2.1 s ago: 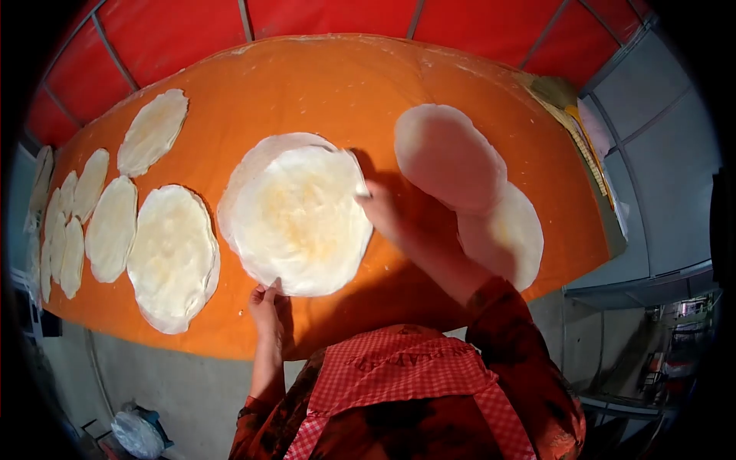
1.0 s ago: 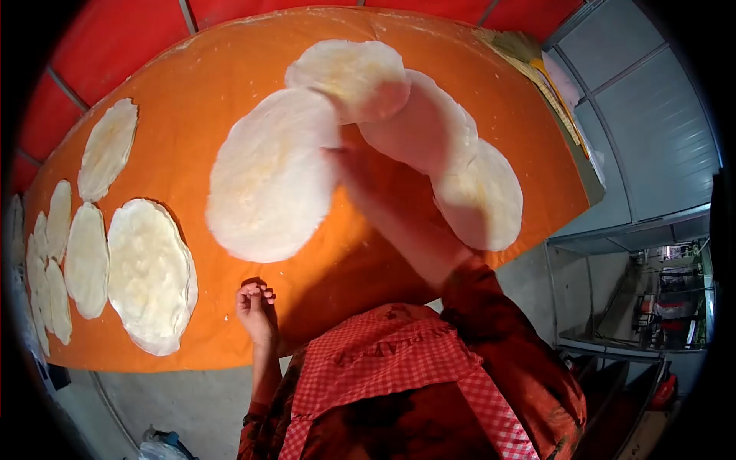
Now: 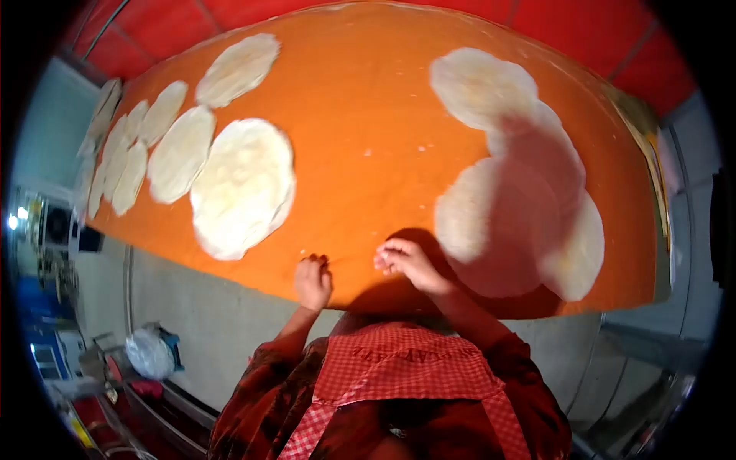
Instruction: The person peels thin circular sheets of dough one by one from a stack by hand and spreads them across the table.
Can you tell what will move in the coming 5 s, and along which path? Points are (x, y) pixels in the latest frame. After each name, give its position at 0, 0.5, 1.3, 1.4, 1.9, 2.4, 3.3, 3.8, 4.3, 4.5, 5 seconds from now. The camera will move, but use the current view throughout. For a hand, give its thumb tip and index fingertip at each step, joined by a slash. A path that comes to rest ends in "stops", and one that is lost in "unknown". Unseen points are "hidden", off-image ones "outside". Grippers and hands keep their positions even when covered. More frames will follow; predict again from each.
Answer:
thin round dough sheet: (241, 186) (239, 189) (265, 187) (269, 201) (314, 145) (484, 224) (474, 226) stops
left hand: (324, 271)/(323, 262) (270, 277)/(268, 274) (196, 224)/(220, 204) (204, 231)/(229, 214) (227, 231)/(243, 222) (215, 237)/(234, 222) (204, 227)/(227, 216) (224, 225)/(230, 216) (232, 226)/(233, 215) (230, 225)/(232, 214) (234, 230)/(236, 219)
right hand: (383, 254)/(378, 255) (273, 192)/(278, 194) (233, 231)/(235, 225) (239, 249)/(245, 245) (343, 155)/(342, 152) (499, 273)/(507, 274) (225, 232)/(228, 222) (241, 224)/(245, 225) (232, 224)/(240, 224) (247, 203)/(252, 206) (224, 216)/(229, 205)

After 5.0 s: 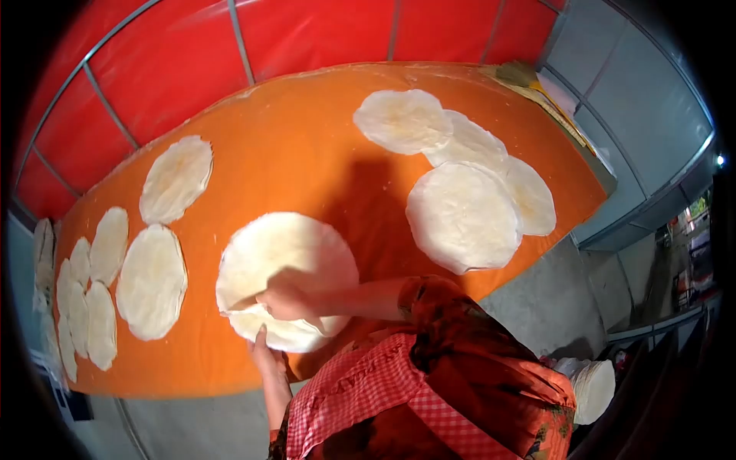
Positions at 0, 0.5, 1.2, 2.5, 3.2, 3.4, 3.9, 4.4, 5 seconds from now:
thin round dough sheet: (287, 278) (371, 80) (403, 114) stops
thin round dough sheet: hidden (287, 282) (292, 268) (363, 181) stops
thin round dough sheet: (176, 179) (176, 179) (176, 179) (176, 179) (195, 160) (197, 172) (257, 286) (196, 292) (182, 299)
left hand: (263, 328)/(256, 319) (265, 331)/(258, 320) (263, 322)/(258, 313) (219, 313)/(209, 311) (218, 313)/(206, 308) (217, 314)/(212, 312) (233, 334)/(236, 322) (167, 331)/(178, 314) (170, 336)/(181, 322)
right hand: (264, 308)/(259, 299) (429, 61)/(425, 61) (301, 323)/(286, 302) (210, 180)/(213, 183) (172, 115)/(177, 118) (147, 189)/(157, 187) (217, 360)/(218, 351) (187, 341)/(188, 332) (181, 340)/(178, 322)

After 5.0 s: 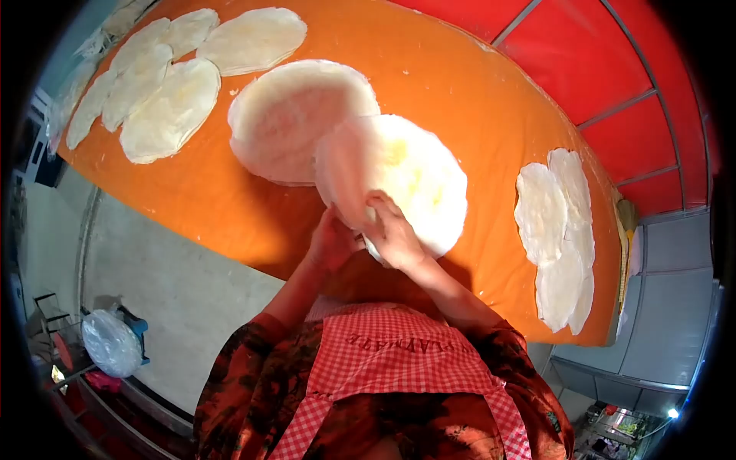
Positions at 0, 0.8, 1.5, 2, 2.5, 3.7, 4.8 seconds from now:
thin round dough sheet: (391, 184) (386, 176) (381, 185) (385, 183) (359, 170) (533, 146) (533, 146)
thin round dough sheet: hidden (425, 172) (425, 172) (425, 172) (424, 184) (402, 198) (513, 254)
left hand: (332, 204)/(359, 200) (364, 221)/(371, 206) (384, 195)/(388, 187) (382, 190)/(393, 186) (382, 209)/(388, 207) (361, 214)/(360, 210) (308, 228)/(304, 229)
right hand: (364, 226)/(371, 203) (410, 193)/(410, 182) (406, 216)/(399, 205) (411, 206)/(405, 197) (389, 215)/(396, 203) (419, 211)/(424, 196) (517, 306)/(519, 301)

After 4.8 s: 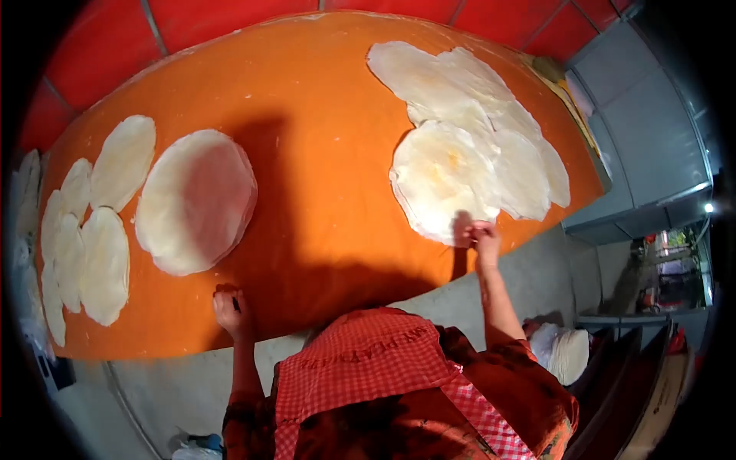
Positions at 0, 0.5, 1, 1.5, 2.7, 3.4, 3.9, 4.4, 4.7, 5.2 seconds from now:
thin round dough sheet: (197, 201) (197, 201) (180, 186) (209, 236) (214, 231) (226, 190) (356, 124) stops
thin round dough sheet: hidden hidden hidden hidden hidden (232, 248) (229, 237) (221, 178) (301, 34) (325, 63)
left hand: (239, 291)/(237, 294) (241, 291)/(236, 295) (216, 299)/(217, 299) (156, 277)/(181, 260) (173, 281)/(179, 257) (185, 286)/(184, 269) (184, 291)/(185, 283) (148, 261)/(152, 254) (171, 270)/(166, 268) (179, 271)/(173, 268)
right hand: (476, 229)/(475, 223) (254, 216)/(252, 219) (181, 146)/(178, 139) (179, 289)/(181, 281) (194, 284)/(190, 268) (213, 190)/(212, 179) (348, 169)/(353, 156) (180, 154)/(181, 154) (332, 23)/(328, 21) (207, 206)/(203, 201)

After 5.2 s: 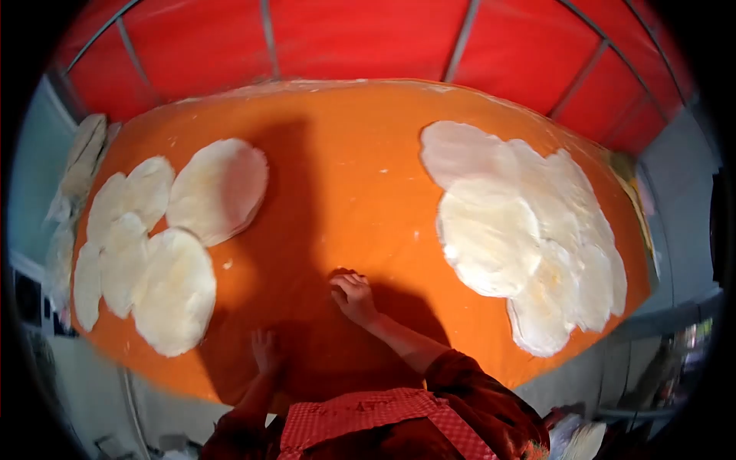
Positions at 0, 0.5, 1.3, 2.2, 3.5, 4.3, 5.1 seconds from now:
thin round dough sheet: (217, 191) (217, 191) (185, 160) (210, 290) (271, 213) (468, 315) (468, 315)
thin round dough sheet: hidden hidden hidden hidden (245, 282) (243, 276) (401, 170)
left hand: (281, 339)/(274, 334) (282, 340)/(276, 335) (237, 362)/(235, 359) (174, 321)/(198, 312) (197, 337)/(210, 333) (185, 334)/(197, 323) (225, 365)/(223, 361)
right hand: (337, 290)/(336, 284) (289, 262)/(291, 262) (179, 132)/(184, 129) (215, 351)/(212, 324) (302, 270)/(303, 268) (226, 351)/(210, 326) (392, 229)/(396, 228)

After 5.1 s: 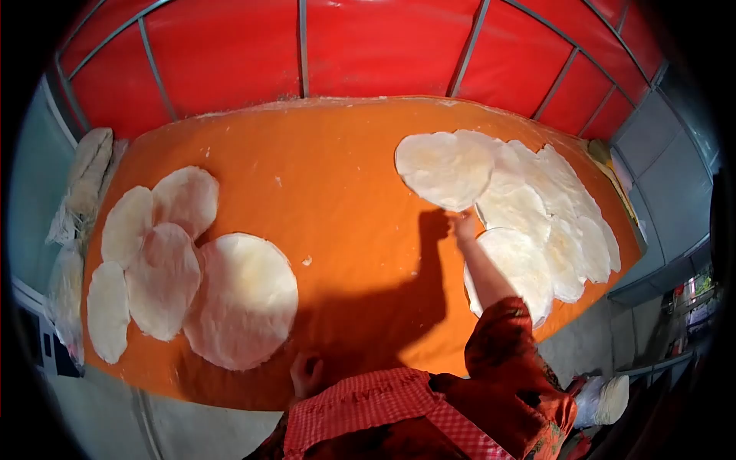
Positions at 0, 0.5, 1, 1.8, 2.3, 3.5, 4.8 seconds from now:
thin round dough sheet: (240, 300) (237, 302) (237, 296) (276, 297) (280, 292) (280, 306) (283, 293)
left hand: (319, 362)/(316, 358) (319, 364)/(314, 357) (320, 368)/(316, 361) (235, 337)/(259, 317) (239, 330)/(255, 314) (232, 325)/(238, 312) (250, 324)/(218, 311)
right hand: (451, 212)/(451, 211) (285, 296)/(285, 299) (266, 266)/(266, 260) (289, 353)/(291, 340) (251, 335)/(256, 311) (263, 376)/(260, 370) (229, 319)/(238, 305)

